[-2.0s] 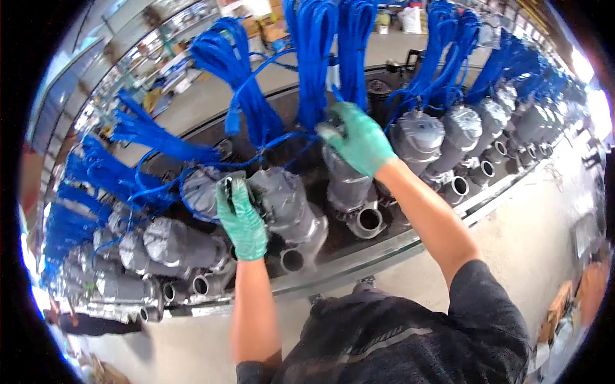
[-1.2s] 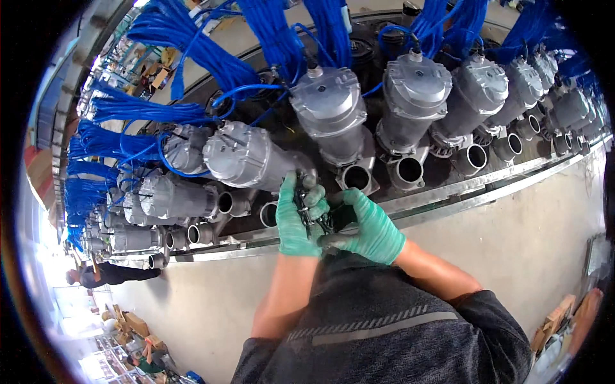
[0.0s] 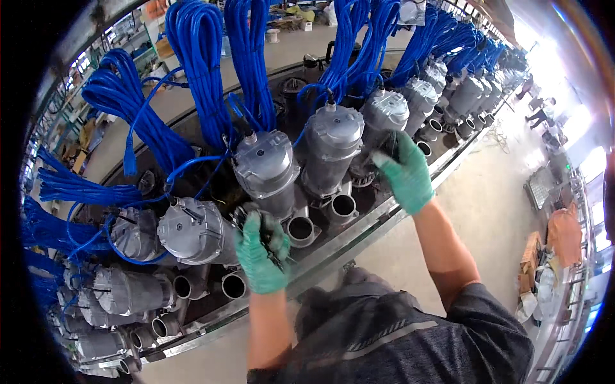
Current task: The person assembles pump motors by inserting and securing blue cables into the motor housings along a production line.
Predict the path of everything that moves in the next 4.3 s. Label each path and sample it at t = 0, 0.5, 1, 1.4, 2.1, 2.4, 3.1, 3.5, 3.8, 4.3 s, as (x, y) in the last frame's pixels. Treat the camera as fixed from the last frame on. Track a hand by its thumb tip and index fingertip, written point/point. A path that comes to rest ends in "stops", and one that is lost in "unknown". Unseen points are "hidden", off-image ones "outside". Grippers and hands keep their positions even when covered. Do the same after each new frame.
bunch of black metal rods: (259, 235) (253, 124) (259, 125) stops
black metal rod: (392, 146) (360, 96) (354, 103) (354, 103) (352, 103) (351, 103) (360, 99) (359, 96) (358, 94) (350, 94)
left hand: (254, 215)/(258, 210) (270, 119)/(269, 115) (273, 123)/(272, 120) (270, 125)/(270, 123) (271, 123)/(270, 121) (271, 122)/(269, 120) (270, 123)/(268, 121) (276, 119)/(273, 121) stops
right hand: (373, 157)/(375, 136) (358, 98)/(357, 91) (353, 113)/(349, 104) (351, 110)/(351, 103) (352, 111)/(351, 105) (354, 111)/(353, 105) (352, 103)/(363, 96) (355, 90)/(357, 92) (357, 103)/(347, 90) (348, 100)/(342, 90)

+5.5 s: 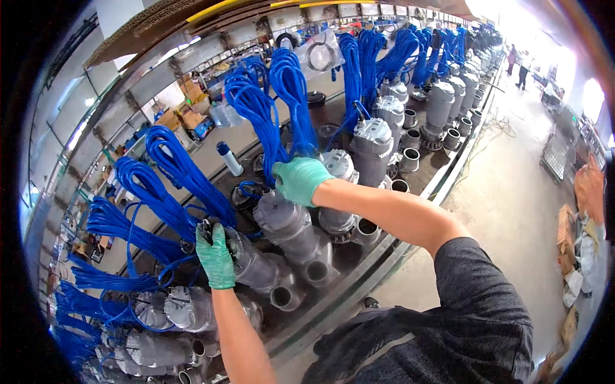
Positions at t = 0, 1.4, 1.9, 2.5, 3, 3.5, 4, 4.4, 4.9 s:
right hand: (281, 182)/(279, 170) (291, 173)/(295, 171) (288, 184)/(285, 174) (287, 178)/(290, 169) (285, 187)/(290, 180) (283, 174)/(281, 159) (279, 179)/(302, 181) (292, 176)/(287, 165) (285, 191)/(285, 175)

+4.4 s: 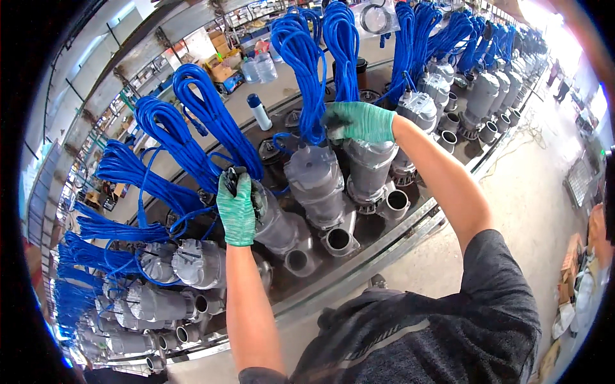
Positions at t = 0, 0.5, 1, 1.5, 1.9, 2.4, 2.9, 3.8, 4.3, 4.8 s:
bunch of black metal rods: (232, 180) (231, 180) (230, 181) (230, 181) (232, 182) (233, 180) (260, 207) (315, 215) (308, 201) (274, 152)
black metal rod: (332, 125) (326, 136) (321, 136) (325, 136) (326, 138) (327, 140) (328, 143) hidden hidden hidden
black metal rod: hidden hidden hidden hidden hidden hidden hidden (335, 222) (384, 181) (361, 110)
left hand: (245, 174)/(245, 171) (244, 173)/(243, 170) (243, 175)/(242, 172) (243, 175)/(243, 172) (247, 177)/(246, 173) (248, 173)/(249, 173) (244, 186)/(254, 184) (296, 194)/(305, 200) (282, 179)/(289, 183) (268, 130)/(271, 139)
right hand: (329, 136)/(324, 124) (319, 150)/(321, 134) (316, 140)/(324, 133) (323, 148)/(327, 135) (316, 137)/(331, 139) (320, 127)/(337, 142) (305, 222)/(315, 196) (344, 233)/(341, 215) (389, 185)/(386, 175) (364, 115)/(362, 108)

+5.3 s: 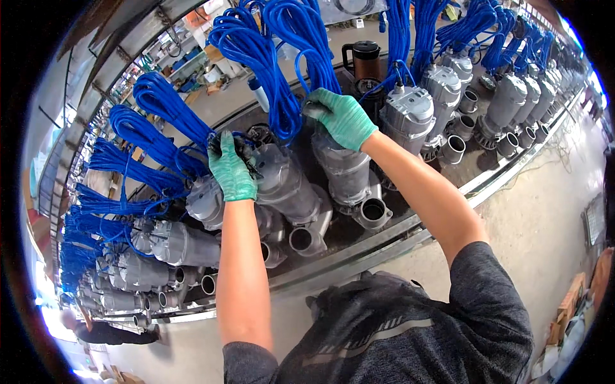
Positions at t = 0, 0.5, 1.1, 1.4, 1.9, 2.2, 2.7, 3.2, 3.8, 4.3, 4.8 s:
black metal rod: (310, 108) (313, 124) (317, 125) (314, 128) (310, 117) (309, 122) (304, 123) hidden hidden hidden hidden
left hand: (226, 131)/(228, 138) (226, 129)/(231, 139) (228, 129)/(231, 138) (228, 128)/(231, 139) (228, 129)/(229, 138) (227, 130)/(228, 137) (223, 130)/(222, 134) (227, 132)/(225, 132) (227, 131)/(217, 135) stops
right hand: (307, 113)/(306, 104) (311, 134)/(310, 125) (312, 141)/(312, 129) (310, 144)/(320, 125) (306, 133)/(307, 111) (304, 126)/(314, 116) (292, 138)/(301, 122) (293, 118)/(298, 110) (306, 130)/(307, 121) (293, 121)/(297, 98) (293, 132)/(306, 128)

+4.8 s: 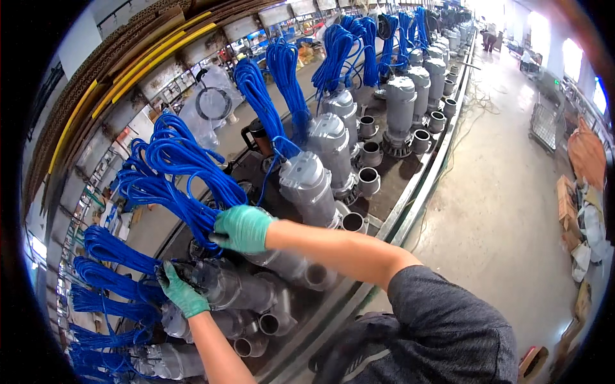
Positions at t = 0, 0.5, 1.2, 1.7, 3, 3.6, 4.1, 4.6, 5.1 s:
bunch of black metal rods: (175, 275) (176, 274) (171, 277) (177, 270) (177, 263) (280, 301) (332, 273) (273, 256) (241, 217)
black metal rod: hidden hidden hidden hidden hidden hidden (355, 276) (369, 159) (282, 155)
left hand: (166, 261)/(161, 262) (168, 260)/(160, 261) (163, 262)/(161, 261) (168, 256)/(172, 261) (174, 252)/(177, 251) (253, 289)/(266, 285) (308, 263)/(318, 262) (262, 242)/(265, 241) (250, 207)/(251, 204)
right hand: (215, 243)/(226, 234) (223, 251)/(216, 232) (206, 245)/(205, 229) (215, 237)/(219, 226) (233, 217)/(251, 221) (301, 318)/(294, 296) (365, 280)/(358, 266) (369, 164)/(366, 161) (281, 160)/(278, 153)

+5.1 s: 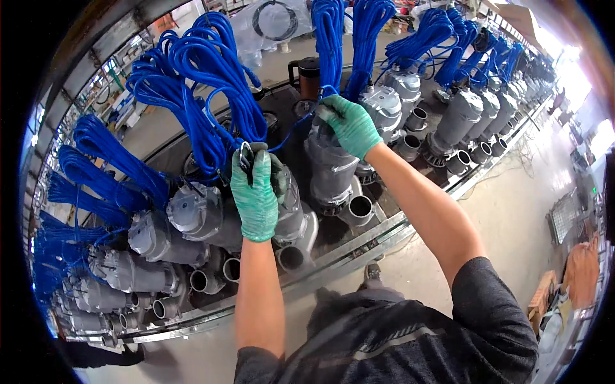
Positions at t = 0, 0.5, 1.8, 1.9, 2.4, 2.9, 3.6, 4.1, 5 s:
black metal rod: (322, 108) (306, 116) (307, 126) (305, 126) (307, 118) (310, 119) (307, 116) (303, 117) (294, 115)
left hand: (263, 152)/(265, 149) (265, 152)/(265, 148) (258, 151)/(260, 150) (259, 152)/(259, 149) (255, 150)/(256, 149) (256, 150)/(258, 149) (253, 153)/(254, 150) (254, 154)/(254, 150) (248, 152)/(249, 149)
right hand: (318, 114)/(318, 104) (307, 121)/(299, 114) (300, 142)/(307, 128) (299, 142)/(307, 126) (305, 118)/(315, 110) (314, 131)/(303, 119) (305, 122)/(311, 116) (308, 128)/(297, 114) (297, 127)/(292, 112)

